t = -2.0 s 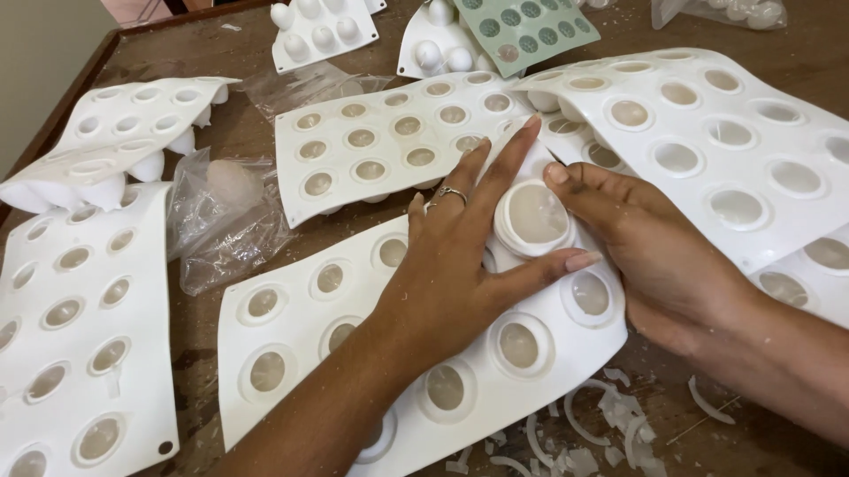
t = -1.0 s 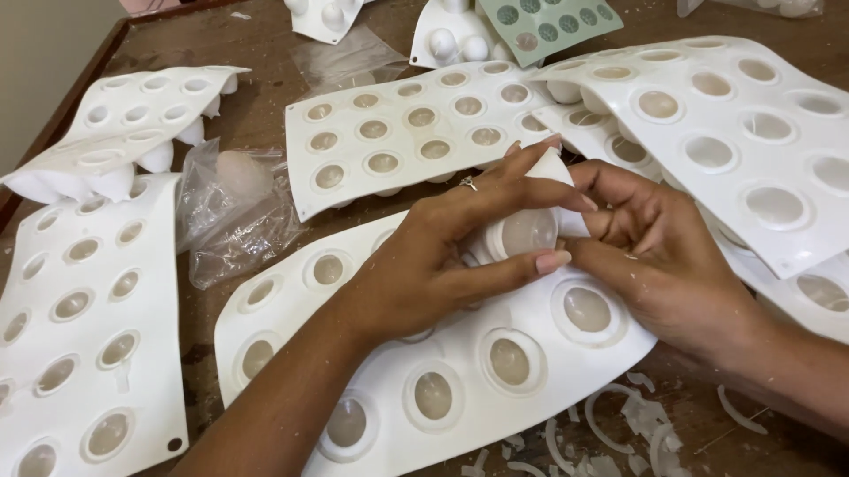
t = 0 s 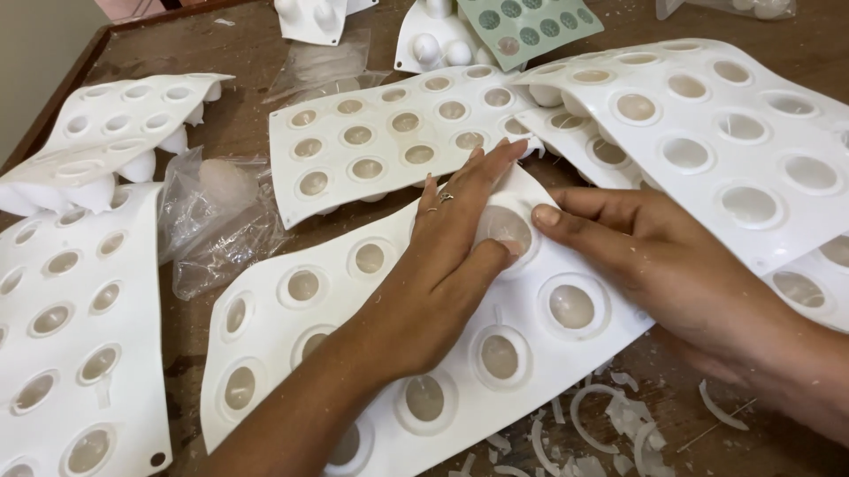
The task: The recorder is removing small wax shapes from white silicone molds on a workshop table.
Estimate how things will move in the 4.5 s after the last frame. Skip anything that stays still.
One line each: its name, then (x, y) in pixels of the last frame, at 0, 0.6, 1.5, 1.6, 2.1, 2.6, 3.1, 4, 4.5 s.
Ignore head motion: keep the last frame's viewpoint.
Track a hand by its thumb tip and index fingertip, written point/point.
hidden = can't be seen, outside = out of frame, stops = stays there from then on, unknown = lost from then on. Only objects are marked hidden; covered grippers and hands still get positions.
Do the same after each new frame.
white silicone mold: (424, 331) (412, 325) (417, 342) (416, 345) (407, 339) (411, 351) (403, 356) (406, 342) (410, 342)
white teardrop wax piece: (504, 232) (507, 238) (500, 253) (497, 241) (489, 238) (500, 268) (501, 278) (487, 262) (506, 278)
white teardrop wax piece: (570, 306) (568, 305) (558, 327) (561, 315) (566, 316) (562, 340) (551, 344) (547, 342) (556, 356)
left hand: (509, 247)/(516, 144) (537, 224)/(438, 147) (503, 266)/(481, 161) (507, 257)/(474, 160) (495, 233)/(454, 137) (509, 260)/(472, 155) (501, 265)/(504, 192) (482, 256)/(446, 141) (512, 237)/(433, 183)
right hand: (551, 226)/(527, 228) (546, 225)/(520, 215) (536, 231)/(501, 226) (543, 222)/(504, 211) (520, 274)/(529, 180) (515, 308)/(491, 214) (509, 314)/(487, 220) (502, 290)/(492, 218) (517, 280)/(532, 281)

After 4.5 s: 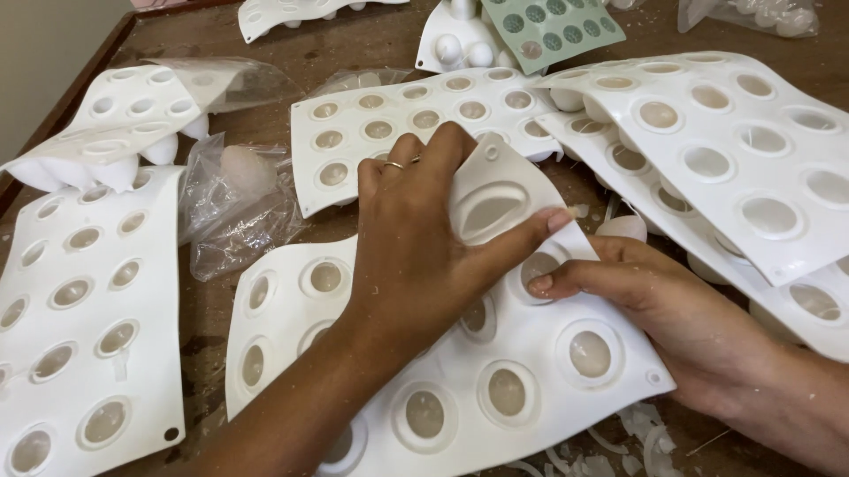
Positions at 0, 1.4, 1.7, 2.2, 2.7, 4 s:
white silicone mold: (438, 331) (435, 342) (428, 342) (417, 359) (421, 358) (438, 350)
white teardrop wax piece: (540, 273) (542, 263) (547, 259) (553, 251) (575, 253) (664, 237)
white teardrop wax piece: (589, 354) (592, 332) (577, 310) (590, 321) (592, 326) (608, 335)
left hand: (557, 230)/(476, 171) (519, 190)/(519, 195) (570, 220)/(526, 220) (496, 222)/(507, 142) (508, 209)/(505, 134) (530, 184)/(485, 164)
right hand: (548, 276)/(560, 279) (556, 258)/(534, 222) (571, 235)/(547, 218) (581, 256)/(566, 260) (606, 269)/(535, 220) (645, 240)/(627, 207)

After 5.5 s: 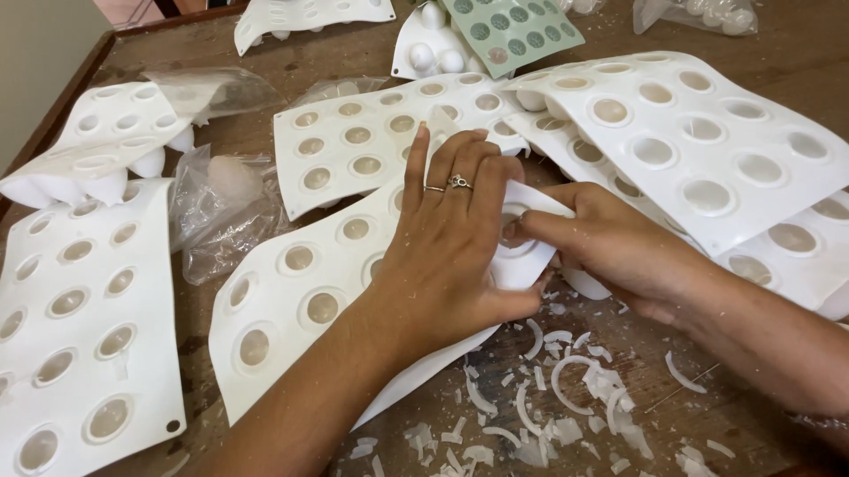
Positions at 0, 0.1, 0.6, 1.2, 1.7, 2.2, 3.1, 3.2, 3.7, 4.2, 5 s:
white silicone mold: (378, 285) (376, 283) (381, 282) (376, 278) (384, 283) (371, 302) (371, 294) (372, 296) (374, 300) (370, 304) (383, 302)
white teardrop wax piece: (513, 232) (510, 229) (514, 218) (509, 249) (519, 281) (498, 274) (517, 229) (519, 232) (457, 260) (524, 273) (639, 297)
left hand: (540, 290)/(514, 161) (532, 295)/(500, 161) (561, 298)/(537, 142) (536, 286)/(522, 188) (534, 262)/(516, 185) (500, 234)/(486, 182) (516, 270)/(467, 171) (527, 272)/(473, 176) (535, 273)/(488, 183) (523, 277)/(489, 201) (541, 293)/(502, 202)
right hand: (519, 216)/(534, 223) (522, 222)/(535, 217) (532, 218)/(527, 244) (528, 255)/(533, 261) (535, 288)/(532, 267) (506, 289)/(505, 261) (553, 178)/(535, 241) (551, 176)/(534, 243) (534, 171)/(516, 220) (518, 216)/(541, 218) (618, 306)/(587, 265)

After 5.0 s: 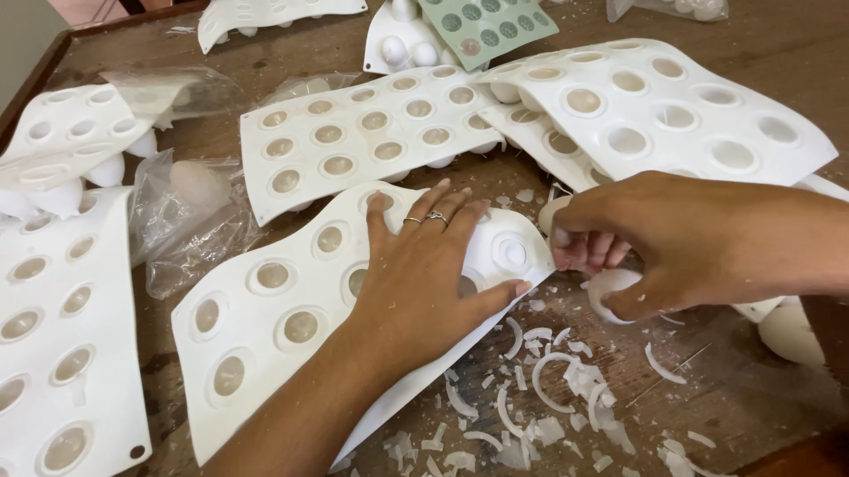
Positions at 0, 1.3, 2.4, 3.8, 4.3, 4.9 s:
white silicone mold: (358, 311) (356, 305) (371, 277) (370, 283) (378, 305) (373, 310)
white teardrop wax piece: hidden hidden (392, 175) (411, 199) (438, 223) (434, 229)
left hand: (517, 295)/(476, 203) (459, 231)/(474, 194) (350, 180)/(318, 168) (404, 173)/(384, 190) (421, 195)/(397, 206) (418, 179)/(390, 195)
right hand: (595, 304)/(563, 263) (511, 246)/(531, 199) (432, 180)/(464, 64) (433, 196)/(463, 133) (414, 207)/(424, 195) (447, 216)/(449, 236)

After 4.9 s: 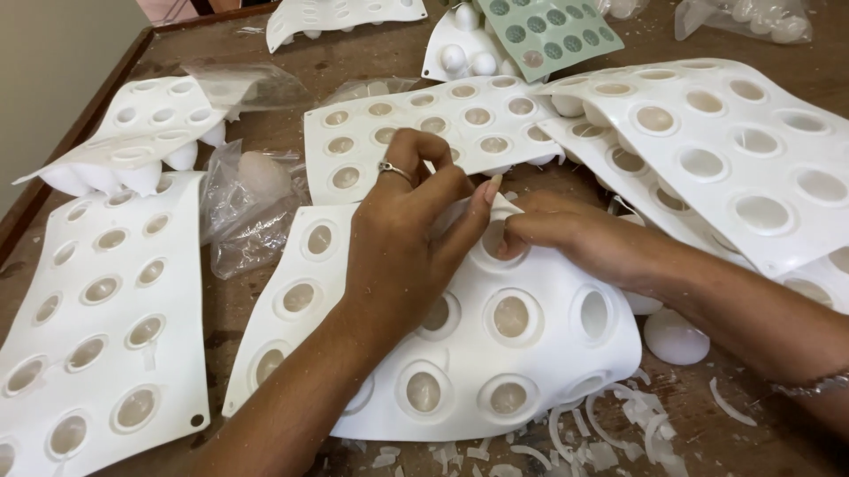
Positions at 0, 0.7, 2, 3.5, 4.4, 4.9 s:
white silicone mold: (431, 315) (429, 324) (428, 329) (423, 321) (428, 318) (402, 280)
white teardrop wax piece: (499, 240) (499, 249) (491, 239) (476, 250) hidden hidden
left hand: (496, 190)/(463, 203) (508, 147)/(485, 211) (471, 145)/(455, 199) (459, 157)/(450, 200) (474, 239)/(454, 227) (418, 163)/(386, 147)
right hand: (510, 228)/(506, 248) (515, 250)/(500, 250) (516, 257)/(514, 226) (494, 274)/(467, 213) (590, 217)/(563, 174) (473, 268)/(468, 191)

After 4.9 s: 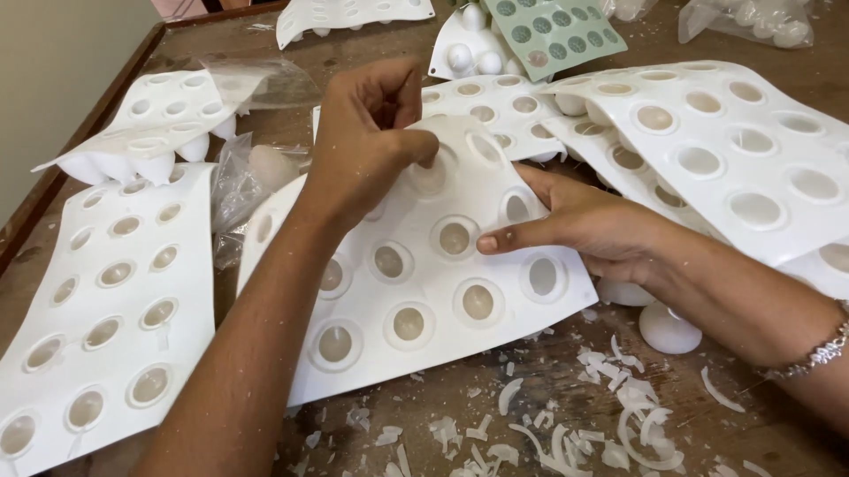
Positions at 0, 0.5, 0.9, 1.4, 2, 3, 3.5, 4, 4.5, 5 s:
white silicone mold: (411, 265) (412, 270) (417, 269) (413, 274) (428, 277) (413, 269) (410, 266) (415, 267) (416, 270) (420, 261)
left hand: (429, 153)/(399, 137) (435, 168)/(411, 148) (504, 295)/(445, 177) (511, 296)/(441, 173) (514, 319)/(467, 179) (502, 301)/(424, 185) (493, 278)/(416, 149) (506, 296)/(472, 171) (509, 319)/(473, 174) (507, 288)/(451, 152)
right hand: (479, 253)/(475, 184) (489, 249)/(473, 232) (502, 232)/(487, 229) (492, 242)/(481, 249) (503, 261)/(484, 248) (481, 263)/(491, 217) (491, 262)/(494, 219) (499, 266)/(487, 210) (519, 288)/(500, 210) (514, 276)/(498, 208)

